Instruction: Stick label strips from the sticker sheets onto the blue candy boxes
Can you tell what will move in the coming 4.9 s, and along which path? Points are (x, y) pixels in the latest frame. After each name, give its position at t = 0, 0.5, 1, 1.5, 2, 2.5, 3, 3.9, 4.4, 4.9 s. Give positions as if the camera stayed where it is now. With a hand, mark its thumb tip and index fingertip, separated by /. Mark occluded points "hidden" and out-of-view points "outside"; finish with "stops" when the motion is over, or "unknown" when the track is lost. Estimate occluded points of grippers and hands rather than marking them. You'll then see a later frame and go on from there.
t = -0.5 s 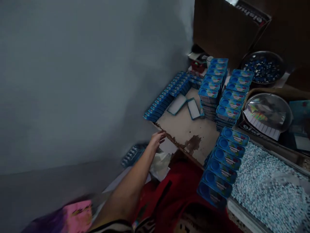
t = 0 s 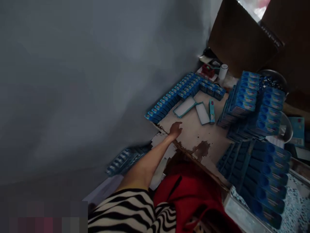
teal cardboard display tray: (185, 107) (181, 116) (177, 119) (177, 119) (177, 119) (172, 122) (162, 117) (162, 117) hidden hidden
bunch of three blue candy boxes: (153, 115) (153, 115) (153, 115) (153, 118) (157, 122) (179, 115) stops
bunch of three blue candy boxes: (160, 108) (160, 108) (160, 108) (160, 108) (160, 108) (160, 108) (160, 108) (156, 121) (173, 130) (175, 125)
left hand: (183, 128)/(184, 124) (173, 128)/(176, 129) (151, 112)/(151, 107) (152, 112)/(154, 111) (143, 114)/(150, 116) (172, 123)/(175, 119) (158, 114)/(161, 114) (146, 107)/(151, 110) (163, 133)/(165, 127) (168, 122)/(171, 119)

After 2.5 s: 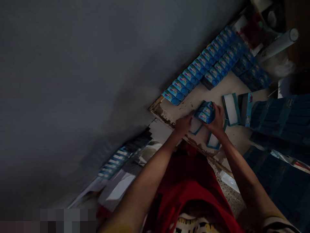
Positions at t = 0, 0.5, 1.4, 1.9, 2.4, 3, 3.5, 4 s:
teal cardboard display tray: (215, 139) (215, 139) (215, 139) (215, 139) (215, 139) (215, 139) (218, 131) (211, 130)
bunch of three blue candy boxes: (174, 94) (174, 94) (173, 119) (194, 130) (198, 123) (199, 120) (195, 128) (195, 128)
bunch of three blue candy boxes: (212, 77) (212, 77) (212, 77) (212, 77) (212, 77) (212, 77) (210, 76) (222, 126)
left hand: (191, 119)/(193, 111) (177, 110)/(178, 107) (164, 102)/(167, 103) (189, 141)/(188, 130) (195, 125)/(195, 117) (205, 125)/(209, 121) (213, 148)/(217, 145) (204, 143)/(206, 143)
right hand: (203, 119)/(213, 103) (191, 113)/(202, 96) (170, 128)/(171, 112) (189, 139)/(189, 130) (190, 132)/(195, 118) (203, 78)/(217, 67) (204, 83)/(210, 62) (219, 133)/(230, 118)

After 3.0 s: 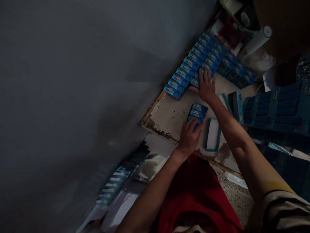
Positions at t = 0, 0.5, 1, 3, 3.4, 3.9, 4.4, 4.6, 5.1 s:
teal cardboard display tray: (225, 103) (225, 103) (225, 103) (225, 103) (225, 103) (225, 103) (225, 103) (225, 103) (223, 96)
bunch of three blue candy boxes: (193, 126) (190, 134) stops
bunch of three blue candy boxes: (198, 80) (196, 80) (216, 127) (217, 122) stops
bunch of three blue candy boxes: (209, 64) (209, 64) (209, 64) (214, 78) (209, 152) (209, 140) (210, 132) (212, 137) (209, 140)
left hand: (199, 130)/(203, 125) (212, 150)/(216, 147) (203, 147)/(205, 147) (197, 171)/(202, 162) (198, 156)/(199, 149) (207, 151)/(205, 140) (205, 144)/(203, 135) (206, 143)/(205, 137) (197, 103)/(197, 101)
right hand: (190, 84)/(201, 70) (191, 88)/(194, 67) (214, 135)/(223, 118) (211, 78)/(225, 60) (210, 161)/(212, 141) (207, 145)/(206, 136) (205, 143)/(201, 133) (213, 139)/(210, 131) (217, 92)/(217, 87)

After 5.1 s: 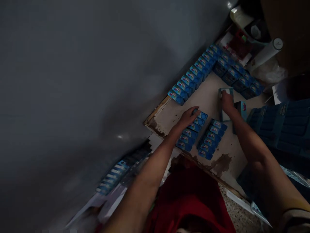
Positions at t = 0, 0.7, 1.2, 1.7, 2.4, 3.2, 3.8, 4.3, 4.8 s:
teal cardboard display tray: (226, 105) (219, 102) (219, 102) (219, 102) (219, 102) (219, 102) (219, 102) hidden hidden
bunch of three blue candy boxes: (180, 93) (177, 94) (175, 94) (200, 93) (222, 92) (229, 87) stops
bunch of three blue candy boxes: (191, 80) (191, 80) (191, 80) (191, 80) (191, 80) (189, 79) (185, 84) (205, 100) (222, 111)
left hand: (197, 110)/(198, 108) (175, 120)/(173, 112) stops
right hand: (221, 100)/(221, 95) (173, 101)/(175, 89) (174, 101)/(176, 83) (200, 105)/(205, 80) (224, 103)/(221, 84) (180, 86)/(186, 73) (184, 90)/(187, 70) (203, 110)/(207, 83) (221, 119)/(224, 101)

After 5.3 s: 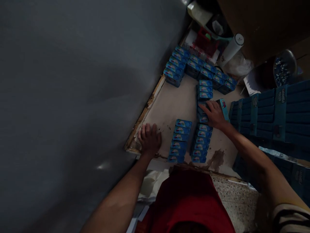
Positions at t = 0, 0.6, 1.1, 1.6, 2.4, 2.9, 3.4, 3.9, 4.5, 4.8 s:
teal cardboard display tray: (223, 109) (223, 109) (235, 105) (200, 107) (169, 109) (169, 109) (167, 111) (168, 113) (165, 114) (164, 113)
bunch of three blue candy boxes: (203, 111) (205, 107) (203, 105) stops
bunch of three blue candy boxes: (173, 73) (173, 73) (173, 73) (173, 73) (170, 70) (180, 91) (168, 98) (162, 95) (161, 98) (163, 95)
left hand: (160, 133)/(155, 125) (160, 134)/(154, 125) (160, 133)/(155, 124) (160, 133)/(155, 124) (159, 133)/(155, 125) (158, 129)/(155, 122) (167, 124)/(168, 124) (171, 127)/(173, 126) (172, 126)/(173, 125) (158, 130)/(157, 123)
right hand: (204, 119)/(199, 105) (203, 116)/(202, 99) (233, 105)/(240, 95) unknown

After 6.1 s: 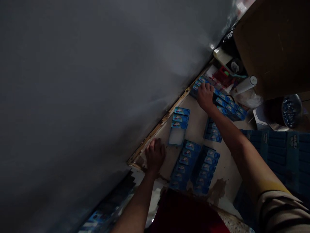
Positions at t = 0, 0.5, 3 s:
bunch of three blue candy boxes: (209, 159) (209, 159) (220, 172)
left hand: (163, 145)/(159, 139) (163, 145)/(159, 139) (204, 181)/(198, 167)
right hand: (199, 92)/(198, 90) (191, 87)/(200, 74) (231, 172)/(225, 168)

